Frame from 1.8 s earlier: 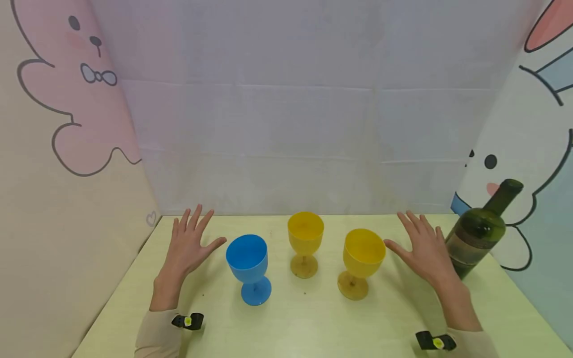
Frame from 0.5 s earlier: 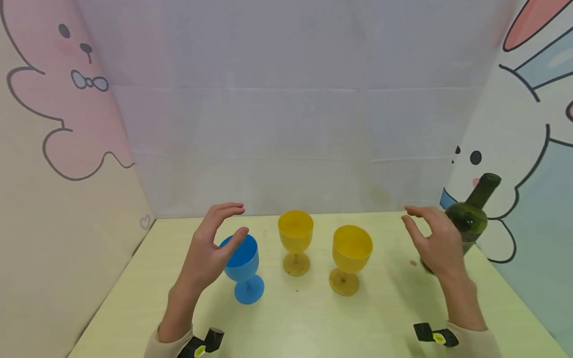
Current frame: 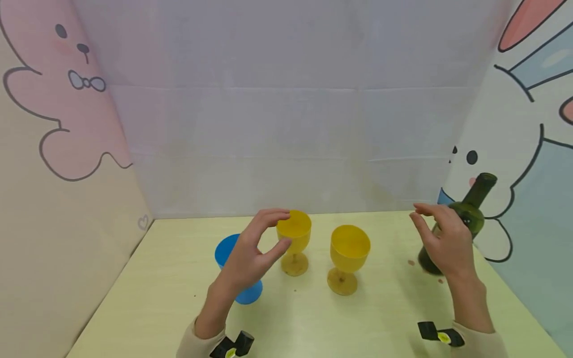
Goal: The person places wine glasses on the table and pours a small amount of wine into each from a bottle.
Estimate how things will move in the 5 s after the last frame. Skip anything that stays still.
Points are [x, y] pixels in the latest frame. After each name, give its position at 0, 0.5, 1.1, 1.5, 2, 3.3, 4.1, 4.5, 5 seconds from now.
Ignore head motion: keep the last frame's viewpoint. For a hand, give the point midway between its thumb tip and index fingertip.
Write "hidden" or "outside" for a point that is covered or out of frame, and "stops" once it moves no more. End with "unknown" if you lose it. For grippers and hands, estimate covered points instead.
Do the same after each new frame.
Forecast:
left hand: [288, 231] [326, 232] [338, 232] [346, 236] [349, 240] stops
right hand: [413, 212] [420, 211] [427, 209] [428, 208] [436, 207] [485, 201] [460, 212] stops

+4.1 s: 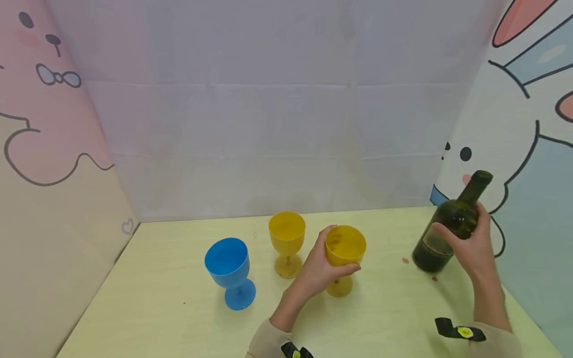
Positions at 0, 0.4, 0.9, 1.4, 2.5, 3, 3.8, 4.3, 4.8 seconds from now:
right hand: [456, 211] [455, 212] [455, 212] [452, 208] [427, 225] [419, 232] [412, 236] [408, 237] [405, 237]

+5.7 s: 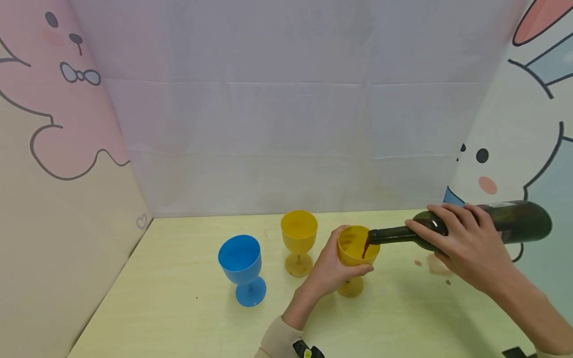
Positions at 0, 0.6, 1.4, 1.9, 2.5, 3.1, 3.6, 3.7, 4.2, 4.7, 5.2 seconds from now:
dark green wine bottle: [466, 227] [465, 226] [463, 227] [462, 229] [455, 237] [447, 243] [439, 241] [437, 239] [430, 237] stops

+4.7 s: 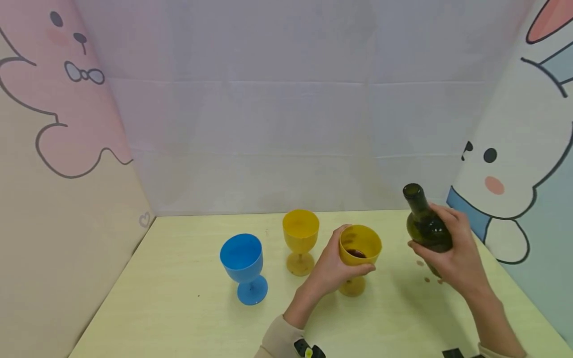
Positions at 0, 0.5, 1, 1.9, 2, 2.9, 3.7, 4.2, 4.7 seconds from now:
left hand: [361, 245] [361, 245] [359, 243] [327, 233] [320, 231] [306, 222] [300, 223] stops

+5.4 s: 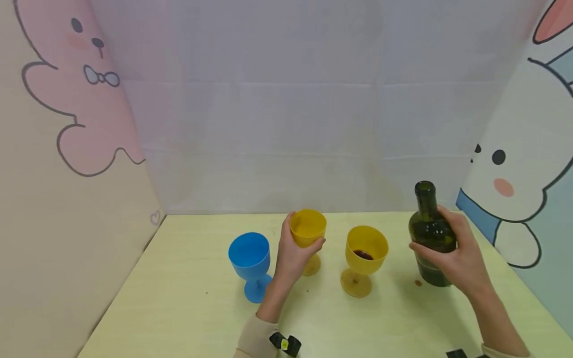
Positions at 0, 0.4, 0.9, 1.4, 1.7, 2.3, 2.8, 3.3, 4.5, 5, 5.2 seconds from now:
dark green wine bottle: [432, 237] [422, 226] [407, 214] [398, 209] [394, 207] [388, 204] [384, 200] stops
right hand: [421, 226] [410, 220] [392, 211] [379, 206] [374, 205] [362, 207] [358, 206] stops

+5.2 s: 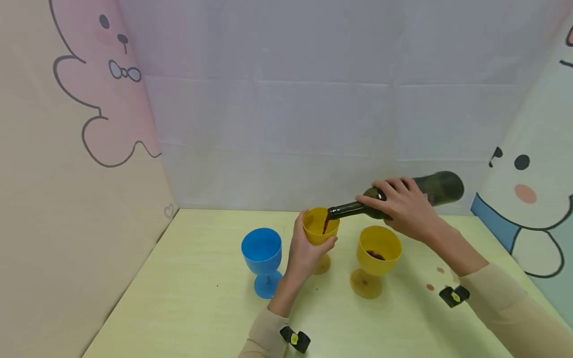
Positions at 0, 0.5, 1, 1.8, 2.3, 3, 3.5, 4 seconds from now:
dark green wine bottle: [399, 198] [400, 199] [397, 198] [396, 204] [400, 210] [419, 215] [428, 223] [441, 221]
left hand: [320, 223] [321, 224] [320, 224] [321, 224] [320, 224] [320, 223] [319, 221] [332, 221]
right hand: [369, 208] [369, 209] [366, 208] [369, 214] [373, 215] [401, 212] [415, 212] [434, 207]

